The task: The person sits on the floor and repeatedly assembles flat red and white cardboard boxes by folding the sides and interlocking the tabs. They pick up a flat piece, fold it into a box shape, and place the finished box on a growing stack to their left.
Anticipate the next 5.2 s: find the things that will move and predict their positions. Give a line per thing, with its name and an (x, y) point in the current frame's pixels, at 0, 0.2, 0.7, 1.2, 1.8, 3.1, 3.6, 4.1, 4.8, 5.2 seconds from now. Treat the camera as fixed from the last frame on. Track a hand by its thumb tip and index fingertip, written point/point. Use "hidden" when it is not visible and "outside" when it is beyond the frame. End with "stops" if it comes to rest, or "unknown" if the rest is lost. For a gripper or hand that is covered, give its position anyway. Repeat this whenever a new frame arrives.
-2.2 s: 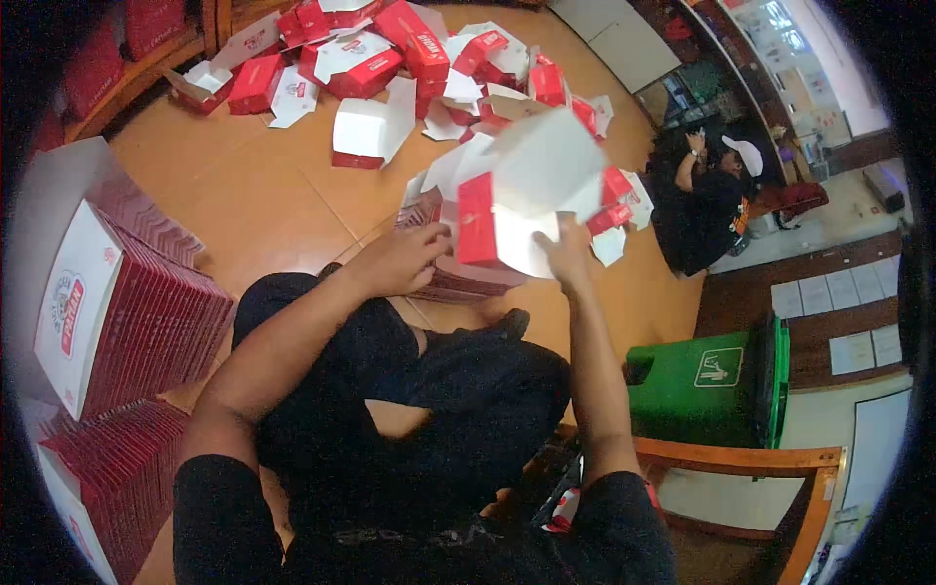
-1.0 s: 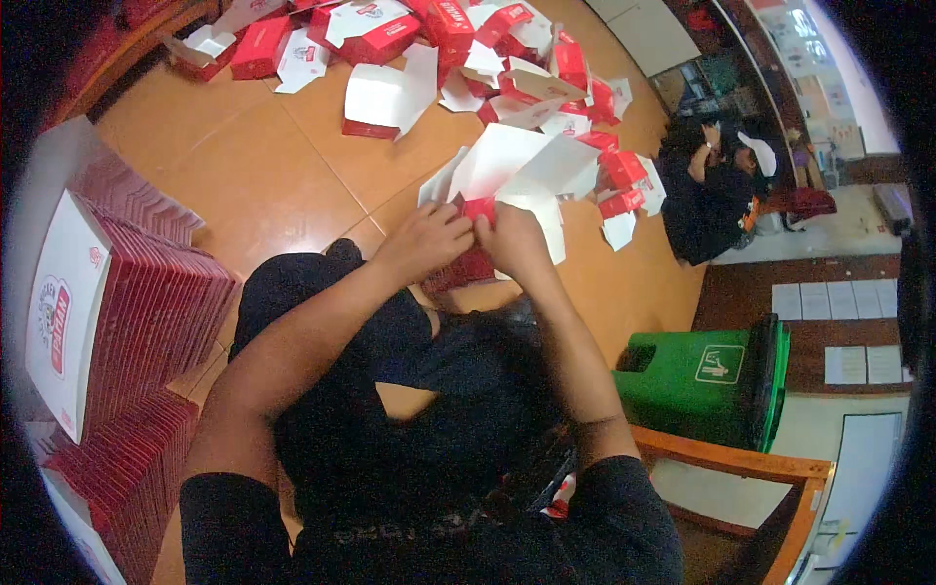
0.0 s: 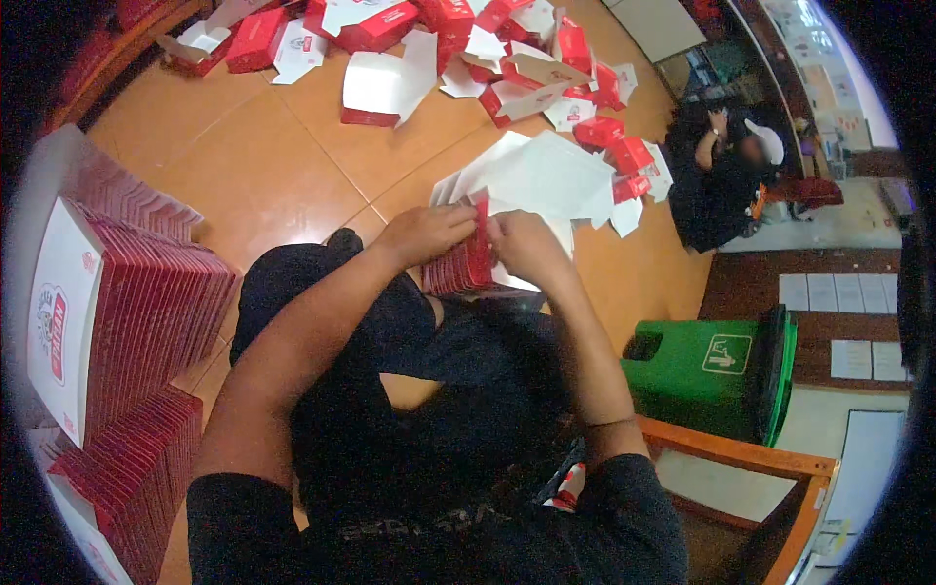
stack of nested red and white boxes: (465, 263) (465, 263) (465, 263) (543, 278) (524, 228) (489, 248) stops
red and white cardboard box: (534, 205) (539, 203) (531, 224) (531, 223) (551, 207) (664, 235) (664, 235) (664, 235) (664, 235) hidden
red and white cardboard box: (547, 67) (547, 67) (547, 67) (547, 67) (547, 67) (468, 259) (394, 303) (431, 328) (566, 332) (524, 191)
left hand: (452, 236)/(466, 225) (451, 236)/(468, 223) (452, 227)/(461, 214) (457, 195)/(448, 178) (443, 185)/(438, 179) (350, 304)/(268, 250) (317, 321)/(317, 279) (378, 306)/(373, 261) (435, 245)/(464, 222) (454, 271)/(473, 261)
right hand: (480, 222)/(491, 242) (483, 223)/(490, 240) (566, 219)/(559, 219) (558, 241)/(542, 237) (611, 218)/(601, 213) (578, 361)/(566, 348) (544, 343)/(592, 277) (514, 346)/(489, 321) (581, 310)/(585, 300) (559, 221)/(569, 208)

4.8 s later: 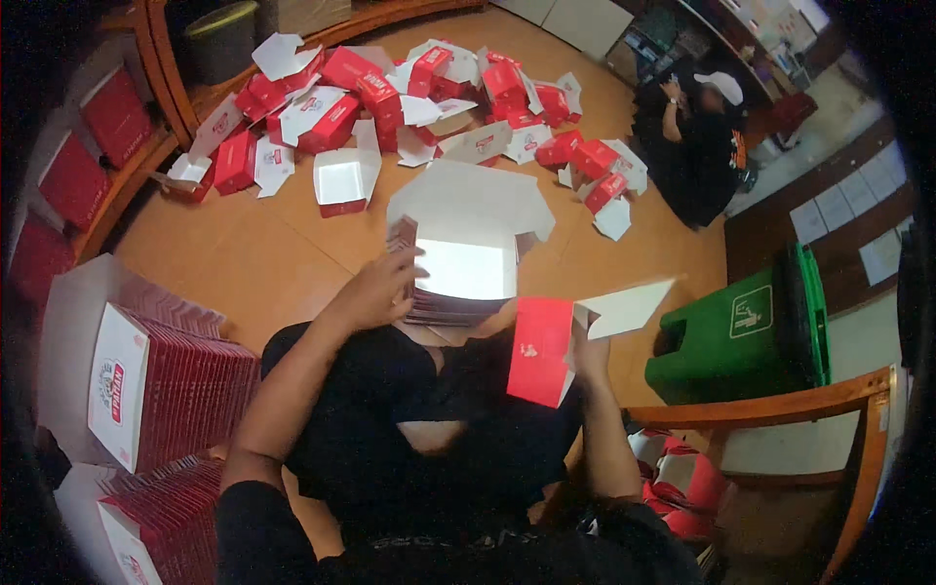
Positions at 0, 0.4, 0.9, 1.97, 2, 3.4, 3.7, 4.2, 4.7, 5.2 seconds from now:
stack of nested red and white boxes: (461, 285) (461, 285) (461, 285) (461, 285) (461, 285) (485, 282) (488, 261) stops
red and white cardboard box: (563, 344) (486, 229) (492, 250) (483, 243) (485, 243) (476, 258) (478, 248) stops
red and white cardboard box: (345, 175) (345, 175) (345, 175) (345, 175) (345, 175) (345, 175) (345, 175) (342, 131) (392, 273) (495, 405)
left hand: (405, 298)/(421, 272) (430, 316)/(443, 303) (439, 318)/(440, 307) (419, 297)/(432, 280) (419, 296)/(432, 279) (384, 263)/(387, 257) (356, 233)/(355, 227) (331, 164)/(323, 154) (485, 440)/(457, 387) (455, 416)/(429, 345)
right hand: (564, 317)/(568, 307) (521, 244)/(529, 229) (527, 248)/(540, 229) (439, 271)/(452, 275) (438, 271)/(451, 276) (530, 271)/(520, 271) (548, 266)/(537, 265) (575, 276)/(568, 275) (457, 330)/(488, 297) (540, 360)/(523, 345)

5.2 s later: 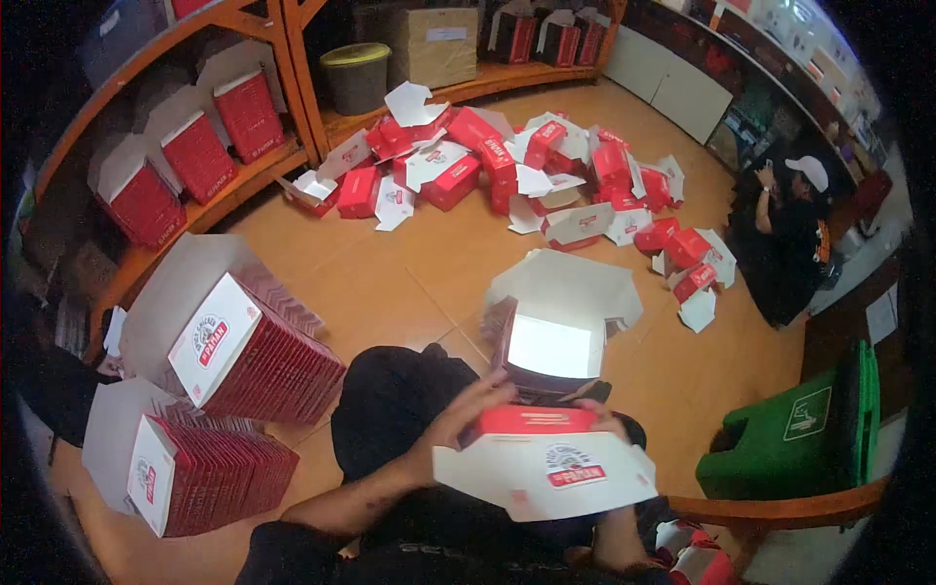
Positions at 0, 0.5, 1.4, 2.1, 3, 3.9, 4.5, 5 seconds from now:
stack of nested red and white boxes: (553, 348) (553, 348) (553, 348) (553, 348) (553, 348) (539, 332) (530, 286) (535, 280)
red and white cardboard box: (544, 456) (544, 426) (577, 326) (576, 335) (569, 317) (555, 279) (543, 231) (555, 239)
left hand: (507, 453)/(502, 389) (502, 411)/(502, 374) (509, 370)/(517, 367) (524, 381)/(530, 374) (506, 347)/(520, 337) (512, 298)/(512, 263) (499, 262)/(490, 237) (498, 412)/(498, 380)
right hand: (596, 429)/(585, 414) (588, 400)/(607, 382) (612, 329)/(629, 311) (614, 325)/(627, 321) (522, 335)/(536, 340) (591, 310)/(585, 317) (648, 366)/(636, 358) (585, 500)/(589, 504)

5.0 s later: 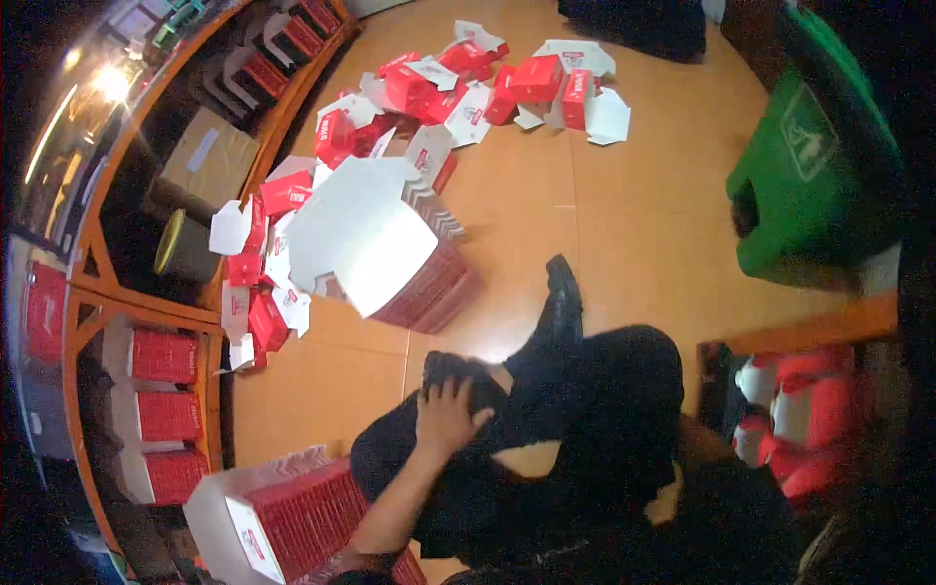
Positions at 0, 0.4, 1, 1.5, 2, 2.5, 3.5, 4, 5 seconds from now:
red and white cardboard box: (588, 107) (588, 107) (588, 107) (624, 189) (606, 163) (342, 227) (362, 244) (352, 251) (368, 248)
left hand: (482, 412)/(460, 385) (488, 387)/(485, 368) (483, 376)/(479, 360) (488, 375)/(484, 359) (377, 342)/(369, 319) (381, 321)/(376, 313) (378, 318)/(376, 312) (395, 324)/(389, 312) (350, 279)/(361, 290)
right hand: (658, 379)/(666, 376) (668, 411)/(678, 409) (578, 163)/(585, 142) (640, 238)/(652, 230) (589, 184)/(590, 186) (403, 264)/(401, 260) (425, 264)/(432, 256) (358, 289)/(386, 279) (430, 195)/(442, 195)

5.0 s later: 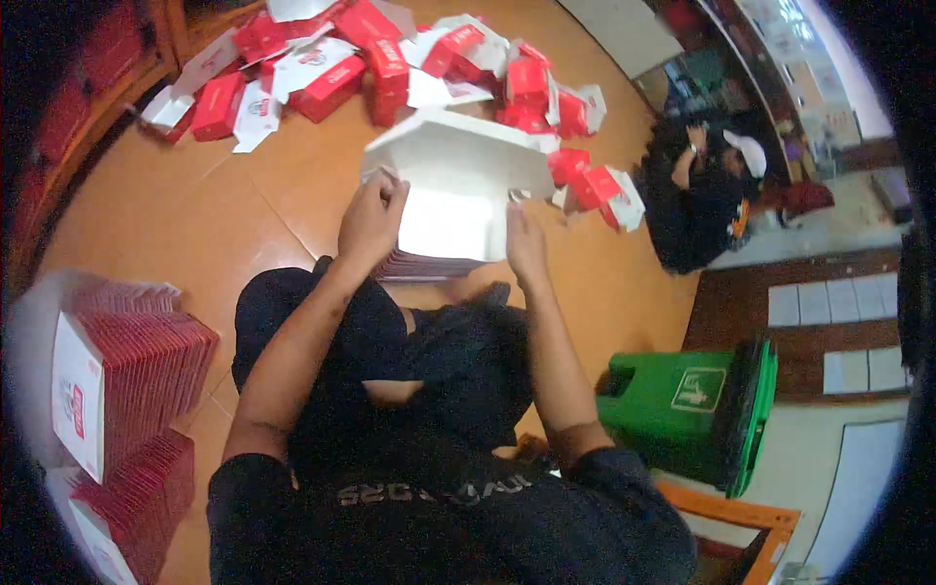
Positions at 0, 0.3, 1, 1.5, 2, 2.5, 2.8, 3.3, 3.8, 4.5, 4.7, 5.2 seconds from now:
red and white cardboard box: (453, 190) (449, 203) (430, 192) (430, 192) (430, 192) (430, 192) (430, 192) (430, 192) (430, 192) hidden hidden hidden
red and white cardboard box: hidden hidden (453, 144) (546, 197) (578, 303) (520, 323) (507, 312) (476, 312) (472, 208) (441, 194) (442, 192) (448, 185)
left hand: (403, 187)/(390, 199) (398, 172)/(385, 195) (354, 232)/(346, 229) (374, 279)/(367, 259) (525, 349)/(543, 295) (505, 299)/(503, 279) (490, 299)/(449, 231) (444, 296)/(432, 290) (374, 262)/(373, 236) (370, 256)/(370, 244) (372, 262)/(373, 251) (366, 255)/(378, 239)
right hand: (518, 207)/(515, 210) (504, 208)/(500, 223) (484, 153)/(488, 136) (572, 215)/(573, 212) (625, 354)/(620, 319) (587, 341)/(610, 319) (557, 320)/(555, 298) (544, 304)/(527, 292) (484, 204)/(492, 191) (481, 203)/(503, 186) (480, 211)/(505, 194) (391, 188)/(409, 196)

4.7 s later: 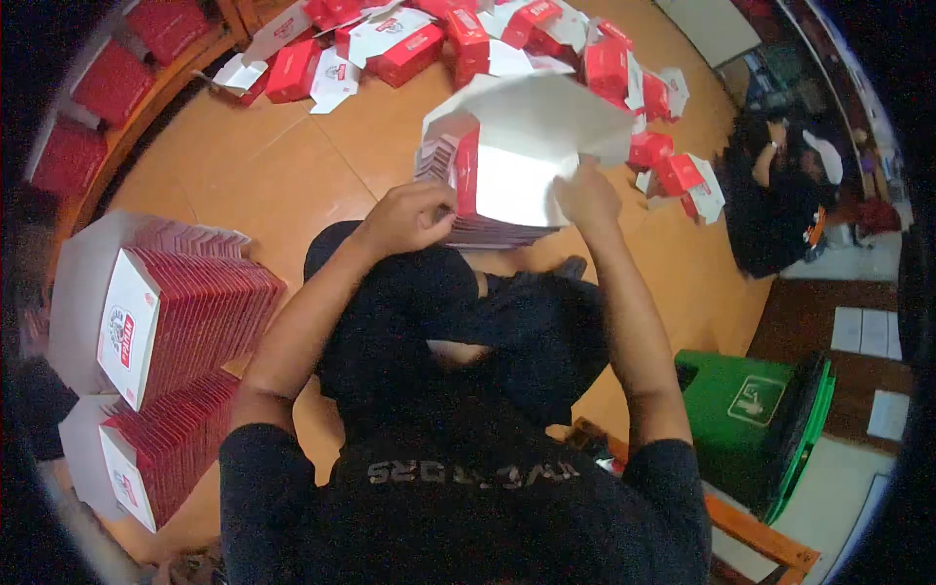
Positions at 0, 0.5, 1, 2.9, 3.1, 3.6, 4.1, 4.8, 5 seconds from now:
stack of nested red and white boxes: (483, 216) (483, 216) (483, 216) (512, 200) (514, 194) (520, 186) (521, 177) stops
red and white cardboard box: (677, 174) (677, 174) (677, 174) (677, 174) (677, 174) (677, 174) (646, 212) (684, 296) (629, 352)
left hand: (450, 219)/(451, 208) (444, 212)/(457, 197) (442, 187)/(455, 172) (478, 202)/(459, 157) (466, 205)/(456, 159) (452, 210)/(424, 178) (441, 207)/(423, 173) (561, 326)/(577, 275) (518, 309)/(534, 286)
right hand: (562, 179)/(587, 165) (472, 147)/(490, 157) (476, 152)/(493, 162) (575, 202)/(563, 205) (575, 206)/(565, 198) (640, 195)/(651, 197) (638, 256)/(644, 256) (594, 313)/(591, 300) (580, 312)/(575, 270)

